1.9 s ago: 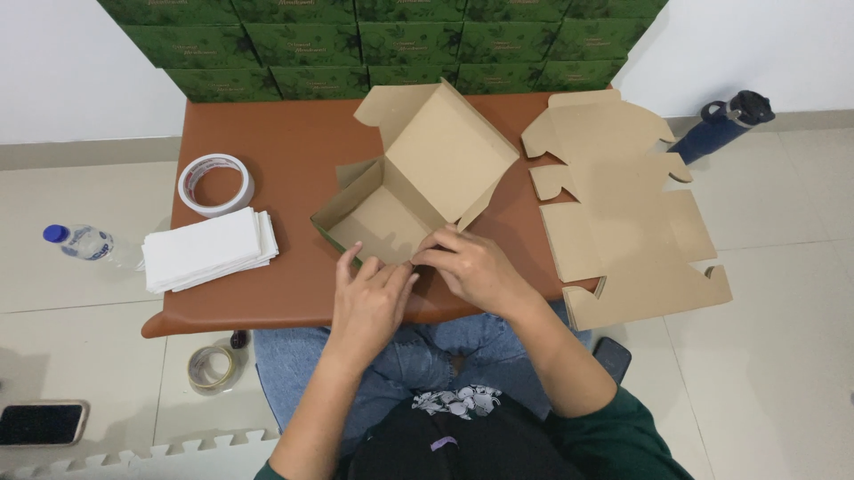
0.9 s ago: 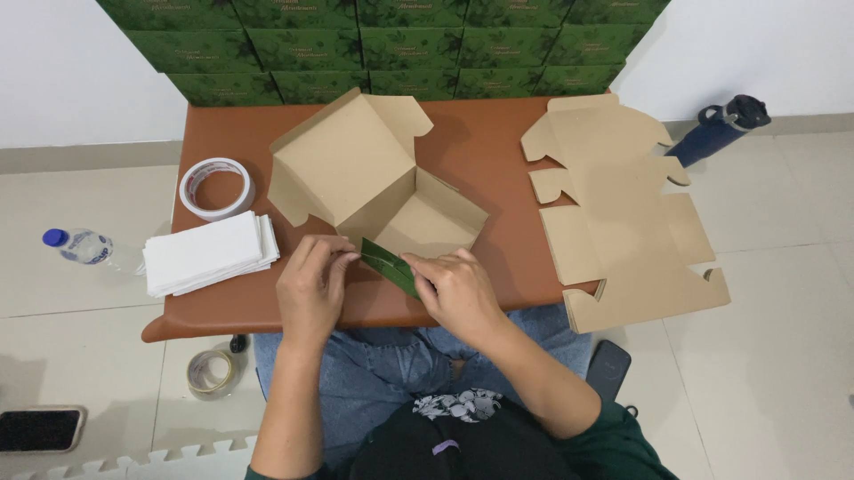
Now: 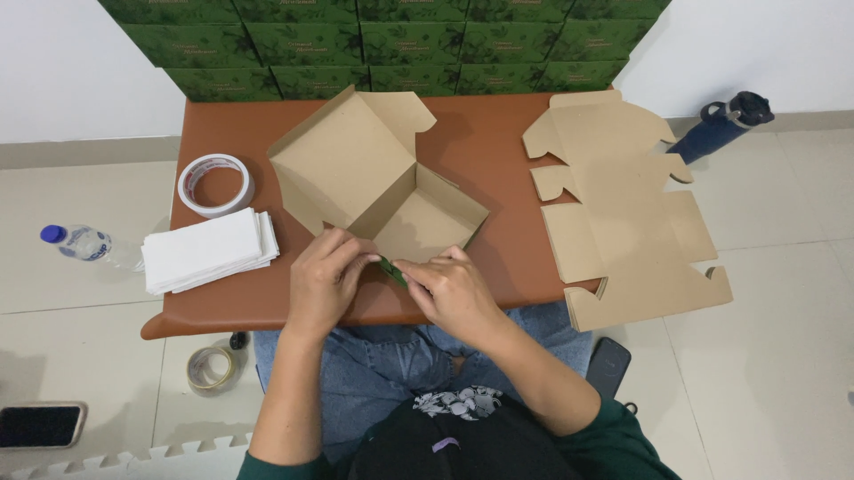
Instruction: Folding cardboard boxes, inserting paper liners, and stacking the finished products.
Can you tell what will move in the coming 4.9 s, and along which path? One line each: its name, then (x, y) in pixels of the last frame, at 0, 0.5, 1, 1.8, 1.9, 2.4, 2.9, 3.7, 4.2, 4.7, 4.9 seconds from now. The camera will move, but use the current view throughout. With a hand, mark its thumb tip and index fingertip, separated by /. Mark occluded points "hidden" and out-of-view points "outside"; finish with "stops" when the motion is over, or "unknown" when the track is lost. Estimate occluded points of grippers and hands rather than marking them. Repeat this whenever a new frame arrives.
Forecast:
green and kraft cardboard box: (384, 200) (398, 196) (412, 187) (418, 159) stops
white paper liner: (203, 248) (203, 248) (203, 248) (203, 248) (203, 248) (203, 248) (198, 249) (359, 203) (425, 203) stops
left hand: (376, 253)/(371, 259) (389, 263)/(394, 255) (393, 272)/(391, 268) (234, 268)/(229, 247) (226, 266)/(223, 250) (233, 268)/(233, 259) (241, 267)/(226, 252) (297, 210)/(291, 203) (383, 184)/(395, 186) (380, 192)/(389, 197) (381, 191)/(388, 193)
right hand: (411, 275)/(397, 266) (399, 284)/(392, 268) (473, 249)/(461, 247) (376, 263)/(361, 250) (319, 266)/(296, 262) (260, 247)/(251, 256) (248, 245)/(236, 247) (420, 171)/(401, 169) (453, 188)/(448, 191) (451, 178)/(451, 192) (448, 178)/(448, 186)

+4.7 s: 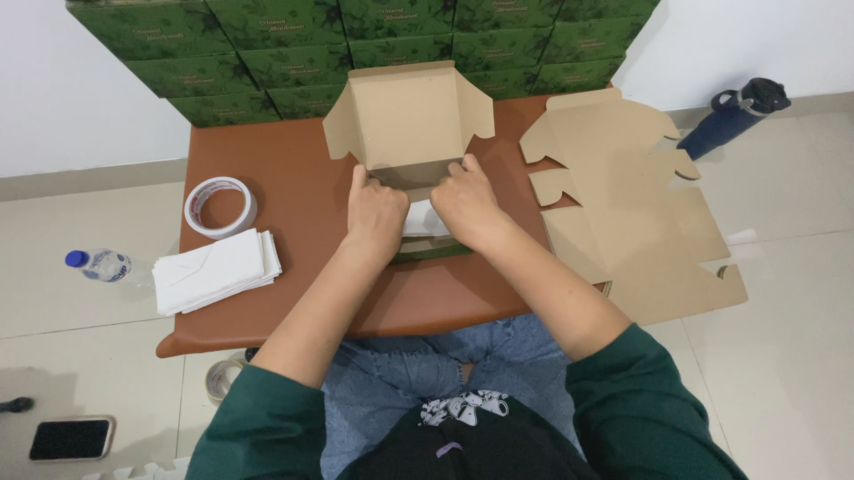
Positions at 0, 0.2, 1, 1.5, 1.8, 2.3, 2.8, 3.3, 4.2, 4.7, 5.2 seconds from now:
green and kraft cardboard box: (414, 167) (414, 167) (418, 173) (422, 199) (427, 220) (428, 218) (429, 217) (429, 216) (429, 216) (428, 198) outside
left hand: (380, 209)/(389, 214) (381, 208)/(388, 210) (331, 130)/(335, 119) (354, 187)/(344, 169) (351, 231)/(352, 200) (362, 239)/(374, 209) (390, 261)/(385, 237) (388, 257)/(388, 243) (386, 257)/(388, 253) (387, 250)/(372, 211) (372, 34)/outside
right hand: (451, 191)/(451, 206) (447, 192)/(448, 200) (493, 111)/(489, 104) (481, 209)/(484, 164) (478, 230)/(491, 181) (490, 235)/(470, 199) (486, 247)/(478, 225) (489, 244)/(480, 233) (485, 248)/(479, 244) (485, 241)/(480, 214) (512, 26)/outside

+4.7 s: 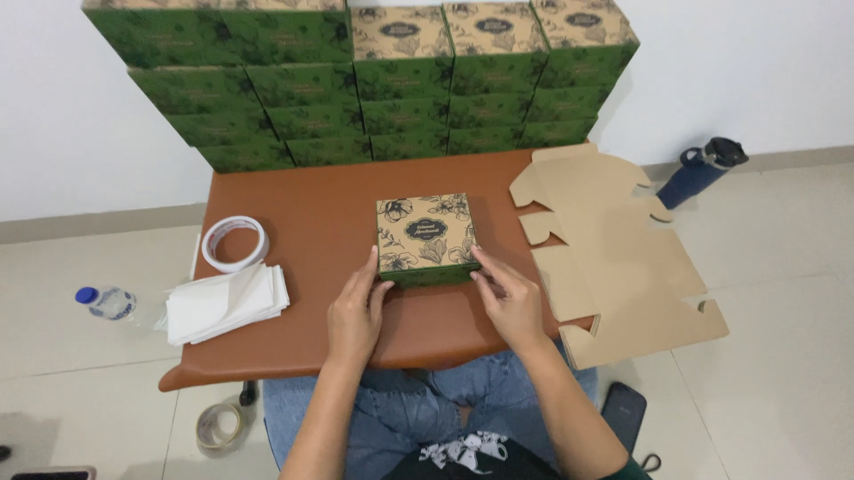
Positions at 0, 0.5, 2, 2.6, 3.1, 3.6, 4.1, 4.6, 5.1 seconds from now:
green and kraft cardboard box: (426, 237) (429, 64) (389, 65) (389, 65) (389, 65) (389, 65) (389, 65) (389, 65) hidden
stack of white paper liners: (227, 304) (227, 304) (227, 304) (227, 304) (227, 304) (227, 304) (221, 318) (224, 312) (233, 330)
white paper liner: hidden hidden (258, 223) (258, 223) (217, 230) (221, 266) (192, 276) (229, 305) (241, 324)
left hand: (389, 284)/(377, 249) (380, 106)/(362, 58) (402, 174)/(389, 156) (226, 299)/(199, 273) (223, 302)/(192, 275) (232, 302)/(205, 294) (144, 319)/(126, 303) (262, 345)/(215, 285) (255, 363)/(230, 309)
right hand: (476, 274)/(471, 250) (492, 100)/(489, 60) (442, 101)/(450, 45) (315, 283)/(302, 266) (263, 235)/(250, 234) (259, 265)/(265, 252) (215, 274)/(214, 246) (254, 325)/(258, 258) (266, 369)/(253, 292)

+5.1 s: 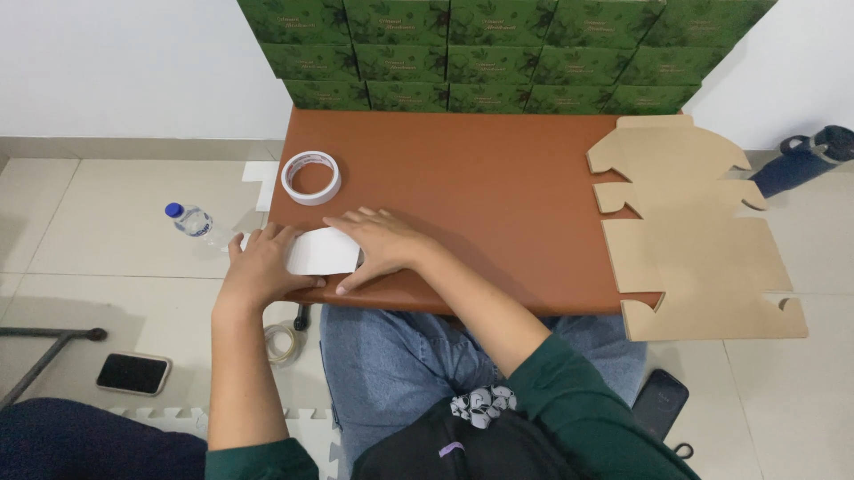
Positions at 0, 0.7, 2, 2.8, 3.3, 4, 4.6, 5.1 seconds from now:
flat die-cut cardboard box blank: (687, 227) (687, 227) (706, 215) (714, 207) (688, 215) (498, 221) (499, 201) (498, 197)
white paper liner: (314, 249) (334, 243) hidden hidden hidden hidden hidden hidden
left hand: (321, 288)/(302, 235) (346, 281)/(320, 216) (660, 341)/(672, 298) (694, 298)/(695, 299) (673, 288)/(695, 267) (457, 309)/(452, 302) (459, 264)/(460, 243) (430, 260)/(443, 219)
right hand: (336, 294)/(326, 221) (379, 282)/(376, 216) (708, 338)/(718, 298) (747, 313)/(721, 282) (730, 295)/(702, 268) (578, 299)/(569, 292) (529, 273)/(525, 245) (445, 291)/(450, 242)

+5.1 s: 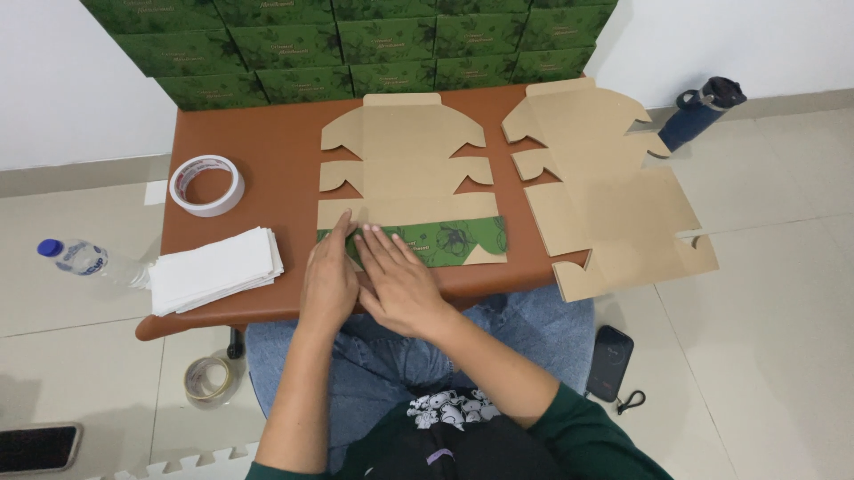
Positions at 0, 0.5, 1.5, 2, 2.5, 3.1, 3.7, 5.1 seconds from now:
flat die-cut cardboard box blank: (407, 184) (408, 205) (412, 212) (415, 207) (412, 208) (400, 209) (398, 218) (434, 218)
left hand: (340, 259)/(348, 214) (391, 317)/(379, 257) (358, 244)/(338, 218) (329, 250)/(329, 210) (338, 242)/(323, 213) (372, 298)/(356, 264) (396, 288)/(385, 254) (369, 263)/(294, 222)
right hand: (361, 289)/(358, 237) (459, 301)/(455, 250) (475, 216)/(496, 167) (366, 237)/(375, 198) (407, 245)/(419, 205) (462, 207)/(437, 192) (379, 229)/(402, 186) (447, 274)/(437, 242)

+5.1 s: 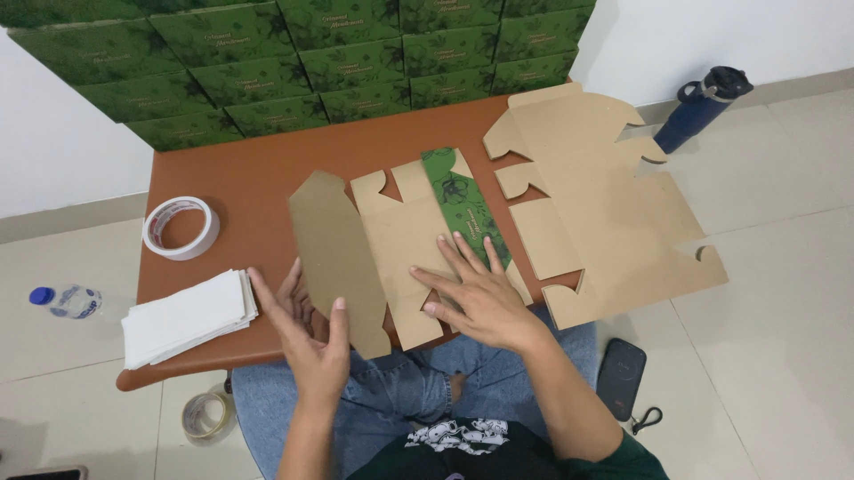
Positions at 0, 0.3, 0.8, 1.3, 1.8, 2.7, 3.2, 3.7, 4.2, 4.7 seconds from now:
flat die-cut cardboard box blank: (407, 251) (436, 245) (436, 242) (439, 246) (434, 247) (391, 262) (398, 252) (397, 244) (393, 236) (398, 234)
left hand: (340, 305)/(253, 271) (446, 293)/(396, 225) (455, 286)/(412, 236) (427, 190)/(390, 158) (464, 298)/(417, 247) (310, 312)/(276, 275) (341, 303)/(300, 274) (336, 232)/(298, 209) (326, 216)/(294, 196) (302, 204)/(275, 177)
right hand: (426, 307)/(415, 271) (457, 270)/(445, 229) (450, 269)/(455, 224) (449, 267)/(463, 222) (480, 252)/(471, 216) (472, 254)/(465, 218) (459, 258)/(459, 223) (448, 258)/(455, 229) (453, 261)/(451, 236) (527, 261)/(509, 251)

